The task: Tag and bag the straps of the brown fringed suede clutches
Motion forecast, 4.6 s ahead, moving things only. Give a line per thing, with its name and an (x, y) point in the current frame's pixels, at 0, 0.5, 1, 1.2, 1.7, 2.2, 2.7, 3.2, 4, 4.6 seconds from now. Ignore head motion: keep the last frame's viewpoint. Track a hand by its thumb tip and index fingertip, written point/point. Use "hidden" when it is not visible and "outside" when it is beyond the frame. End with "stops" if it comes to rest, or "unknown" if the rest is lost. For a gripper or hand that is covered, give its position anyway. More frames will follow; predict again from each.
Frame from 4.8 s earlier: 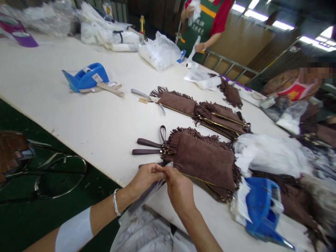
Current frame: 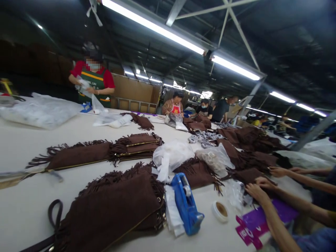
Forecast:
brown fringed suede clutch: (113, 206) (113, 206) (113, 206) (113, 206) (113, 206) (113, 206) (116, 222) outside (115, 180) (91, 190)

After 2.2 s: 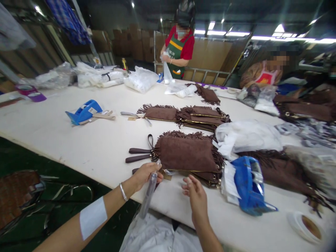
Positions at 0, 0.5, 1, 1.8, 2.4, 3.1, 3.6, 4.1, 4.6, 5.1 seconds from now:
brown fringed suede clutch: (186, 153) (186, 161) (181, 175) (188, 134) (171, 136) (162, 109) stops
long clear plastic strap sleeve: (150, 192) (153, 198) (148, 213) (160, 188) (144, 155) (132, 118) stops
brown fringed suede clutch: hidden hidden (182, 137) (182, 137) (182, 137) (182, 137) (182, 137) (188, 150) (190, 152) (189, 160)
left hand: (161, 165)/(161, 170) (167, 163)/(171, 165) (175, 182)/(174, 173) (162, 155)/(170, 162) (152, 134)/(155, 145) (151, 120)/(150, 115) (166, 123)/(165, 119) (168, 155)/(164, 144) (158, 156)/(164, 148) (165, 178)/(167, 174)
right hand: (187, 180)/(187, 176) (194, 170)/(194, 170) (199, 171)/(194, 167) (204, 129)/(205, 128) (186, 126)/(183, 129) (171, 121)/(171, 123) (187, 160)/(189, 147) (181, 159)/(178, 148) (190, 158)/(184, 152) (185, 172)/(181, 164)

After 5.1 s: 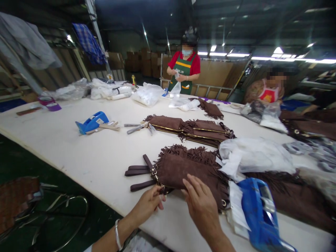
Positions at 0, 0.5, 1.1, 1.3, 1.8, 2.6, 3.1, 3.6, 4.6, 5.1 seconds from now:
small clear plastic sleeve: hidden hidden hidden hidden (242, 210) (246, 222) (244, 218) (249, 224) (249, 225) (265, 239)
left hand: (164, 196)/(167, 191) (157, 179)/(159, 168) unknown
right hand: (185, 190)/(181, 181) (171, 181)/(166, 185) (169, 185)/(167, 191) (163, 190)/(163, 193) (253, 232)/(250, 223) (254, 229)/(252, 231) (259, 236)/(252, 233) (258, 226)/(254, 227) (259, 240)/(256, 236) outside

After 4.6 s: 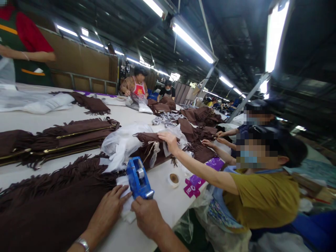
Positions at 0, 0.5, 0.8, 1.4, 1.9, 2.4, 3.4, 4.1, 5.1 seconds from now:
small clear plastic sleeve: (129, 206) (132, 212) (132, 225) outside hidden hidden hidden hidden outside
left hand: (117, 203)/(133, 193) (120, 202)/(133, 193) (123, 193)/(130, 185) outside unknown
right hand: (137, 211)/(134, 210) (145, 223)/(141, 226) (147, 218)/(147, 226) outside/(90, 249) outside outside unknown

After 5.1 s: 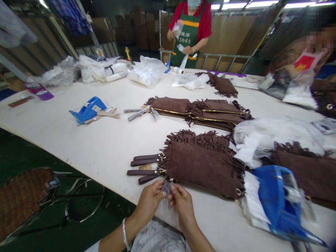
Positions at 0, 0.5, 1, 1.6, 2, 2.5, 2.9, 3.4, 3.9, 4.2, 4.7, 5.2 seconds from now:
left hand: (166, 192)/(169, 181) (164, 184)/(166, 174) (170, 181)/(168, 173) (168, 183)/(168, 184) (166, 181)/(164, 185) (167, 181)/(164, 185) (166, 180)/(168, 180) (171, 182)/(171, 182) (167, 181)/(170, 178) (172, 183)/(172, 182) (171, 181)/(171, 185) (169, 181)/(172, 183)
right hand: (171, 185)/(168, 186) (173, 183)/(170, 183) (174, 184)/(173, 183) (172, 187)/(172, 190) (172, 188)/(171, 193) (172, 188)/(171, 191) (174, 186)/(173, 189) (174, 186)/(174, 185) (175, 183)/(173, 185) (175, 184)/(174, 186) (174, 187)/(172, 185) (172, 185)/(170, 183)

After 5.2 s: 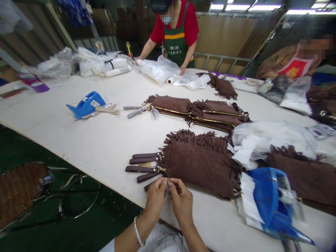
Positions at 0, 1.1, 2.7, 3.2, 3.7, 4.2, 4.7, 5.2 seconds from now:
piece of clear tape: hidden hidden hidden (325, 239) (298, 244) (175, 188) (166, 181) hidden
left hand: (169, 179)/(171, 182) (176, 183)/(173, 183) unknown
right hand: (172, 183)/(169, 182) (198, 201)/(192, 197) (310, 228)/(310, 238) (327, 237)/(326, 246) outside (182, 191)/(177, 190) (172, 180)/(165, 181) (171, 180)/(167, 179)

